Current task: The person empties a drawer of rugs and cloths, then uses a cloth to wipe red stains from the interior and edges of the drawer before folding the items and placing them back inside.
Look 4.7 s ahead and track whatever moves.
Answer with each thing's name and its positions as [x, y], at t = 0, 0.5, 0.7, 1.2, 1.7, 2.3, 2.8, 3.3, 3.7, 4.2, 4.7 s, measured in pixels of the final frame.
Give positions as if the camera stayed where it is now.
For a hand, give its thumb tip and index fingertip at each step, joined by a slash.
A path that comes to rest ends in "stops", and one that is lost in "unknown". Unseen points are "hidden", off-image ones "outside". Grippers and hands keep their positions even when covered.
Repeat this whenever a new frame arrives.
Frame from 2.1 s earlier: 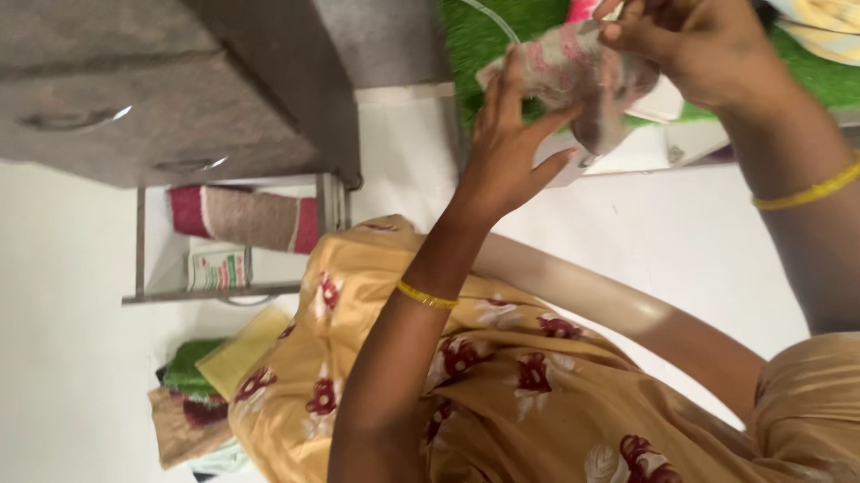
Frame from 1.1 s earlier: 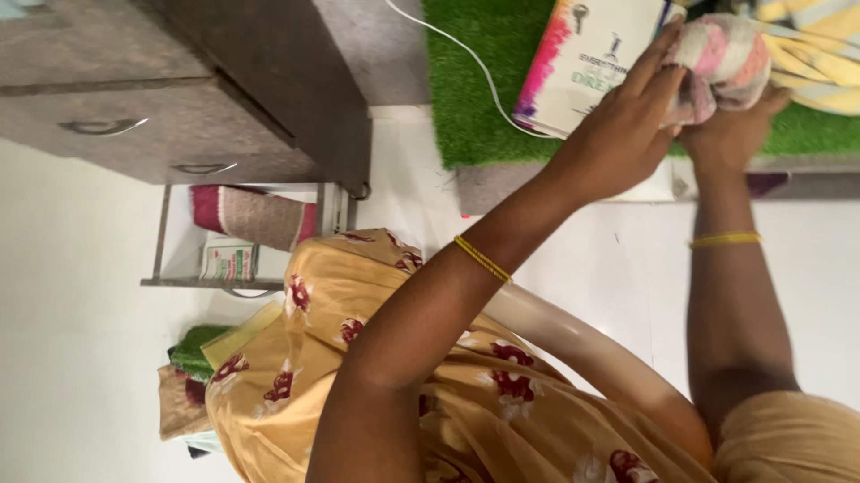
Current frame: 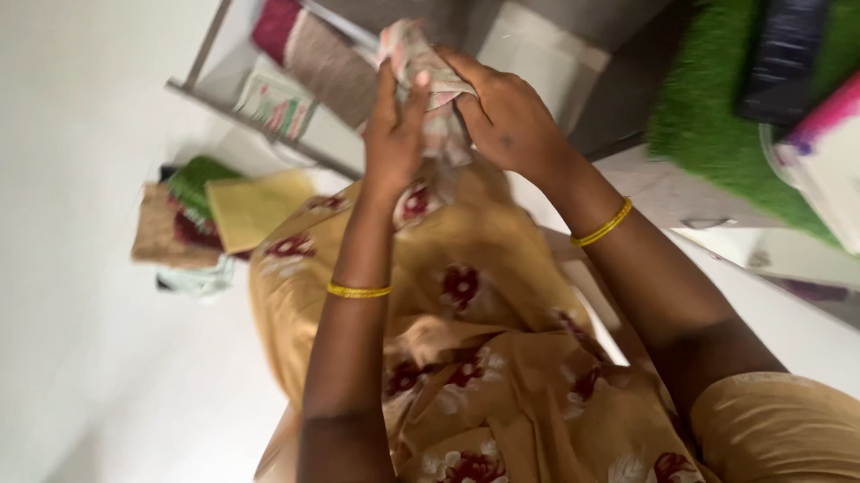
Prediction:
pink striped cloth: [423, 81] [441, 139] [478, 174] [500, 168] [516, 181] [571, 175] [567, 172] [562, 168] [554, 149] [531, 161] [496, 191]
left hand: [422, 85]/[388, 61] [462, 160]/[435, 105] [463, 165]/[454, 161] [502, 191]/[477, 168] [443, 245]/[422, 236] [426, 275]/[415, 259] [440, 273]/[429, 246] [455, 246]/[449, 241] [393, 238]/[384, 233] [363, 236]/[357, 253] [376, 241]/[364, 230]
right hand: [469, 98]/[446, 56] [454, 143]/[425, 133] [511, 161]/[487, 148] [525, 134]/[510, 147] [628, 87]/[607, 83] [710, 52]/[692, 65] [595, 111]/[589, 128] [644, 73]/[635, 91] outside/[683, 25] [662, 27]/[660, 47] [592, 82]/[589, 86]

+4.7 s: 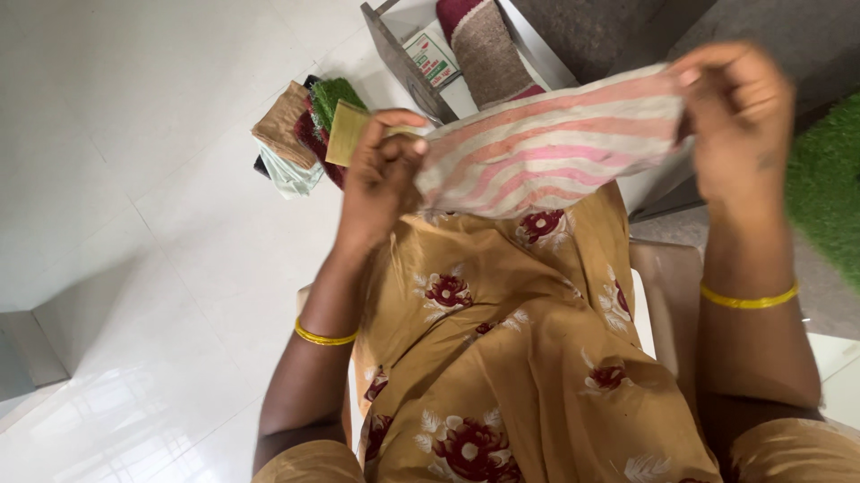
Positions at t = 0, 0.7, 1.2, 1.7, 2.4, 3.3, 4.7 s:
pink striped cloth: [544, 150] [516, 194] [516, 160] [505, 185] [546, 127] [537, 185] [537, 185]
left hand: [418, 146]/[413, 130] [496, 191]/[506, 147] [440, 174]/[435, 161] [490, 177]/[492, 147] [433, 159]/[441, 148] [422, 31]/[480, 20] [414, 65]/[449, 55]
right hand: [679, 76]/[676, 76] [544, 181]/[542, 159] [583, 133]/[585, 121] [535, 183]/[534, 125] [659, 93]/[655, 79] [507, 116]/[535, 4] [503, 122]/[548, 25]

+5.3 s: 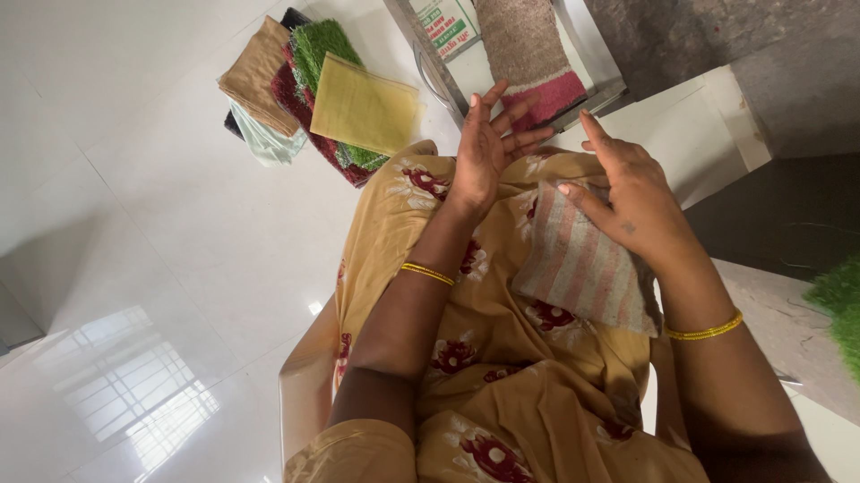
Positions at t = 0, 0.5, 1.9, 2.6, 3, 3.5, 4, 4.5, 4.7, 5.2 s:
left hand: [473, 97]/[505, 81] [472, 98]/[505, 83] [419, 108]/[445, 99] [406, 47]/[437, 35] [416, 31]/[429, 37] [428, 51]/[443, 63] [427, 53]/[442, 66] stops
right hand: [559, 189]/[587, 113] [565, 181]/[615, 93] [692, 109]/[675, 112] [665, 128]/[665, 117] [547, 28]/[564, 16] [524, 77]/[550, 46] [559, 27]/[583, 39] [558, 26]/[574, 33] [555, 27]/[572, 34] [549, 34]/[567, 44]

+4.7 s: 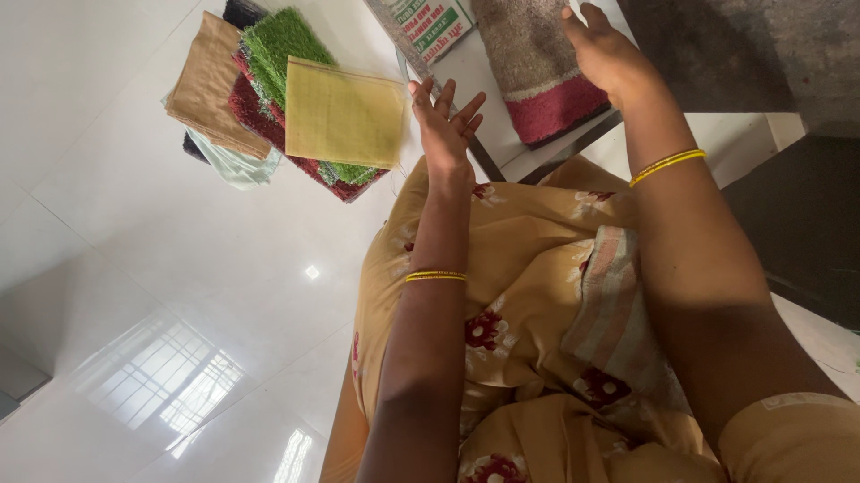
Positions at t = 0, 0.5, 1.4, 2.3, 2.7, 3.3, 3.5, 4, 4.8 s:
yellow folded cloth: [344, 113] [344, 113] [344, 113] [344, 113] [344, 113] [344, 113] [344, 113] [344, 113] [344, 169]
left hand: [412, 86]/[426, 81] [409, 89]/[426, 81] [402, 93]/[411, 92] [418, 106]/[433, 111] [413, 101]/[428, 106] [414, 70]/[433, 55] [377, 86]/[402, 66] [393, 95]/[383, 75] [343, 180]/[331, 172]
right hand: [565, 14]/[585, 4] [557, 25]/[579, 19] [560, 44]/[579, 52] [488, 107]/[540, 42] [489, 100]/[539, 38] [482, 99]/[484, 51] [480, 103]/[484, 36] [426, 152]/[433, 50] [397, 212]/[386, 163]

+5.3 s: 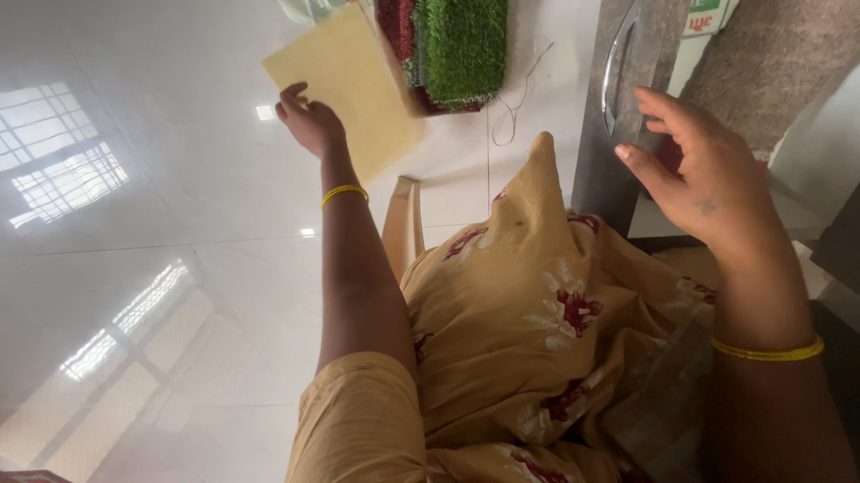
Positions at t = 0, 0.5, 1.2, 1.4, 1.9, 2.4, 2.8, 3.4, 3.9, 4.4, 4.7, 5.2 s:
yellow folded cloth: [347, 87] [439, 103] stops
green artificial grass mat: [464, 51] [464, 51] outside outside hidden outside outside outside [786, 71] [759, 90] [766, 50] outside
maroon rug with green stripes: [400, 43] [400, 43] outside outside hidden outside hidden outside outside outside outside outside
left hand: [311, 108]/[301, 88] [432, 17]/outside [452, 34]/[432, 23] outside [623, 51]/outside outside outside outside outside outside outside [801, 71]/[808, 26]
right hand: [617, 151]/[644, 89] [620, 131]/[645, 68] [583, 121]/[601, 57] [575, 123]/[596, 59] outside outside/[842, 35] outside [742, 52]/[763, 8] [712, 61]/[737, 34] [698, 67]/[714, 58] [680, 120]/[690, 49] [858, 27]/outside

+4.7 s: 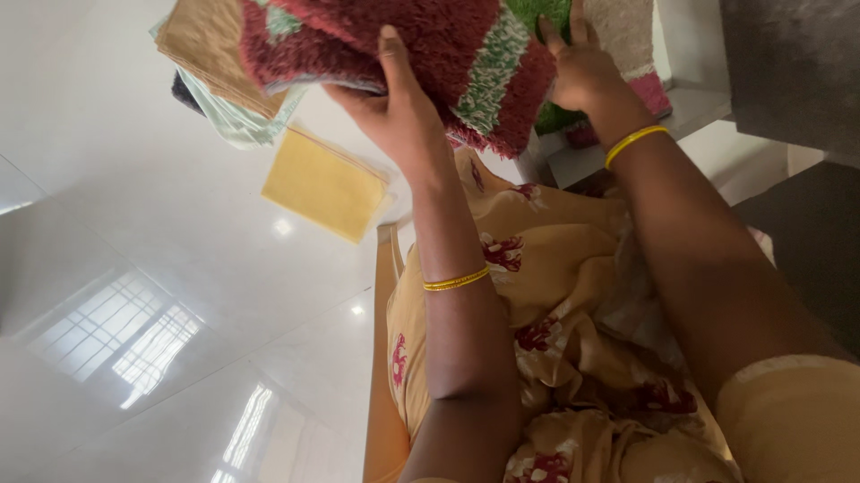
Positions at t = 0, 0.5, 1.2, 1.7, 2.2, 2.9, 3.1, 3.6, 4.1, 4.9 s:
green artificial grass mat: [548, 34] [650, 103] [650, 103] [650, 103] [650, 103] [650, 103] hidden hidden hidden hidden
maroon rug with green stripes: [410, 56] [572, 82] [543, 70] [500, 39] [486, 35] [487, 83] [598, 70] [602, 47] [559, 29] [580, 35]
left hand: [384, 40]/[334, 36] [579, 46]/[562, 6] [458, 13]/[434, 7] [503, 48]/outside [444, 10]/outside [367, 18]/outside [530, 46]/outside [548, 82]/outside [537, 72]/[517, 6] [533, 25]/outside
right hand: [568, 84]/[544, 18] outside [608, 23]/outside [538, 78]/[540, 4] [492, 139]/[483, 90] [542, 160]/[560, 61] [623, 101]/outside [616, 82]/[669, 5] [581, 92]/outside [496, 112]/[506, 30]

